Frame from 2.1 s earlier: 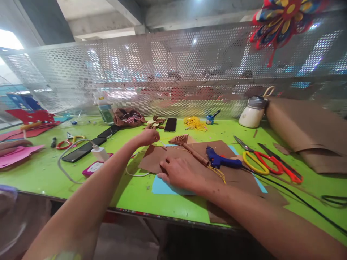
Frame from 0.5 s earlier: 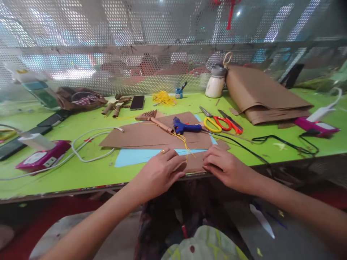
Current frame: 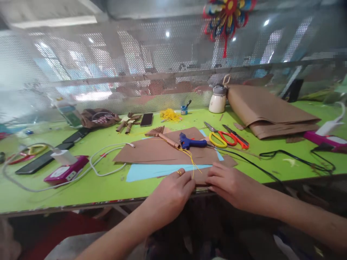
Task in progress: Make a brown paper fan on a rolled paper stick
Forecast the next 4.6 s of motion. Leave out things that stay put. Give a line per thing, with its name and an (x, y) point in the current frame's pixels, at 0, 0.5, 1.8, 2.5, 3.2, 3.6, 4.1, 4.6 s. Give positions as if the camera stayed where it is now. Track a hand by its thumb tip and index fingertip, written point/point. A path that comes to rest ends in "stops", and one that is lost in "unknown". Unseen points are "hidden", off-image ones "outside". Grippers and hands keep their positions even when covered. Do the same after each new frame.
small brown paper sheet with pleats: (201, 181) (188, 172) (198, 173) (200, 177) (199, 177) (200, 176) (201, 176) (198, 173)
left hand: (190, 190)/(192, 191) (179, 162)/(179, 168) (192, 170)/(191, 173) (188, 170)/(187, 174) (178, 174)/(181, 178) (175, 177)/(181, 180) (187, 170)/(187, 175) (206, 165)/(198, 177)
right hand: (211, 184)/(209, 189) (196, 163)/(201, 168) (201, 169)/(202, 172) (207, 168)/(210, 173) (213, 171)/(215, 174) (214, 172)/(219, 176) (216, 173)/(218, 177) (217, 167)/(215, 172)

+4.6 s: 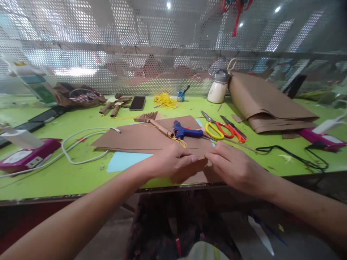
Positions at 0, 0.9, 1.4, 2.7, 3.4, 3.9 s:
small brown paper sheet with pleats: (192, 168) (187, 161) (187, 157) (191, 161) (196, 161) (188, 159)
left hand: (202, 159)/(191, 172) (185, 155)/(179, 161) (184, 152)/(179, 162) (179, 156)/(175, 159) (177, 155)/(174, 157) (179, 145)/(182, 148)
right hand: (214, 162)/(210, 167) (193, 151)/(198, 157) (190, 153)/(190, 157) (198, 153)/(202, 158) (213, 146)/(198, 133) (187, 150)/(188, 152)

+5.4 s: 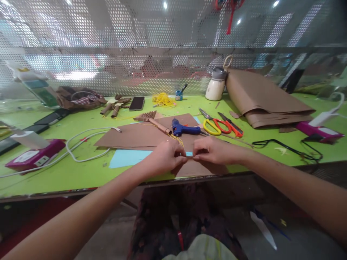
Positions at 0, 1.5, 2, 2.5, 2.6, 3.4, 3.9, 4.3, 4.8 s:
left hand: (185, 159)/(184, 162) (171, 164)/(170, 168) (187, 152)/(174, 164) (199, 156)/(184, 168) (199, 157)/(188, 170) (196, 157)/(189, 164) (186, 156)/(176, 167) (189, 157)/(183, 166) (193, 157)/(185, 165)
right hand: (194, 159)/(197, 160) (206, 162)/(208, 165) (208, 161)/(211, 164) (210, 155)/(211, 162) (209, 153)/(208, 159) (197, 153)/(196, 155) (198, 151)/(206, 154) (195, 154)/(198, 157) (202, 154)/(208, 155)

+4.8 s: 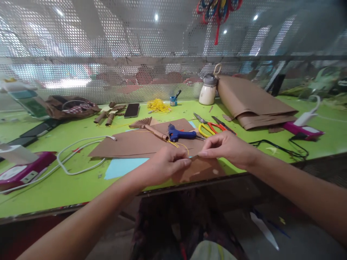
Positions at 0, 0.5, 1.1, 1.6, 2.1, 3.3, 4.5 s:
small brown paper sheet with pleats: (195, 168) (193, 169) (191, 169) (188, 164) (187, 166) (190, 171) (192, 169)
left hand: (192, 162)/(183, 171) (186, 165)/(173, 178) (175, 164)/(163, 178) (188, 175)/(190, 191) (184, 154)/(180, 158) (187, 165)/(188, 170) (174, 172)/(175, 175)
right hand: (200, 159)/(206, 159) (201, 156)/(210, 160) (209, 138)/(208, 150) (192, 163)/(188, 165) (186, 162)/(186, 166) (194, 167)/(191, 170) (212, 168)/(208, 171)

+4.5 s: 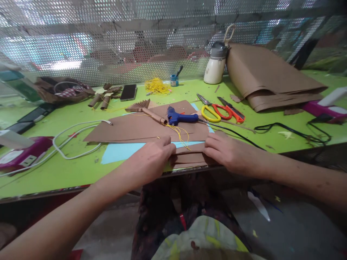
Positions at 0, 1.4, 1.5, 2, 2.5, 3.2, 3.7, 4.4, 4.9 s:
small brown paper sheet with pleats: (190, 155) (187, 159) (186, 159) (186, 165) (183, 166) (190, 146) (187, 154) stops
left hand: (170, 157)/(171, 160) (188, 154)/(178, 168) (186, 156)/(175, 172) (180, 168)/(170, 175) (165, 171)/(159, 178) (188, 171)/(193, 177) (187, 149)/(188, 151) (186, 153)/(185, 156) (182, 153)/(183, 154)
right hand: (211, 154)/(208, 156) (189, 150)/(197, 156) (191, 152)/(201, 160) (197, 155)/(206, 162) (201, 149)/(210, 157) (193, 157)/(193, 157) (195, 151)/(196, 155) (195, 151)/(194, 154) (196, 150)/(194, 153)

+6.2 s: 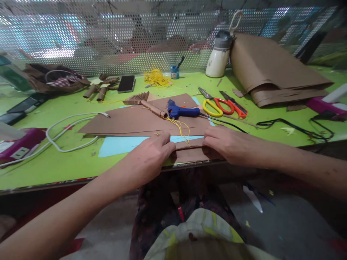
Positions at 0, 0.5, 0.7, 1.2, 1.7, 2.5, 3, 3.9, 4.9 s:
small brown paper sheet with pleats: (189, 150) (190, 150) (195, 146) (196, 146) (193, 161) (200, 155) (192, 151) (188, 149) (190, 147)
left hand: (163, 155)/(171, 157) (171, 144)/(180, 145) (194, 137)/(191, 154) (197, 151)/(187, 166) (186, 164)/(173, 178) (198, 163)/(202, 181) (189, 148)/(185, 150) (184, 148)/(185, 150) (178, 146)/(174, 152)
right hand: (214, 146)/(209, 151) (211, 148)/(210, 155) (214, 147)/(212, 152) (206, 150)/(195, 144) (202, 159)/(213, 165) (202, 151)/(199, 152) (192, 150)/(190, 154) (192, 147)/(191, 149) (203, 143)/(203, 149)

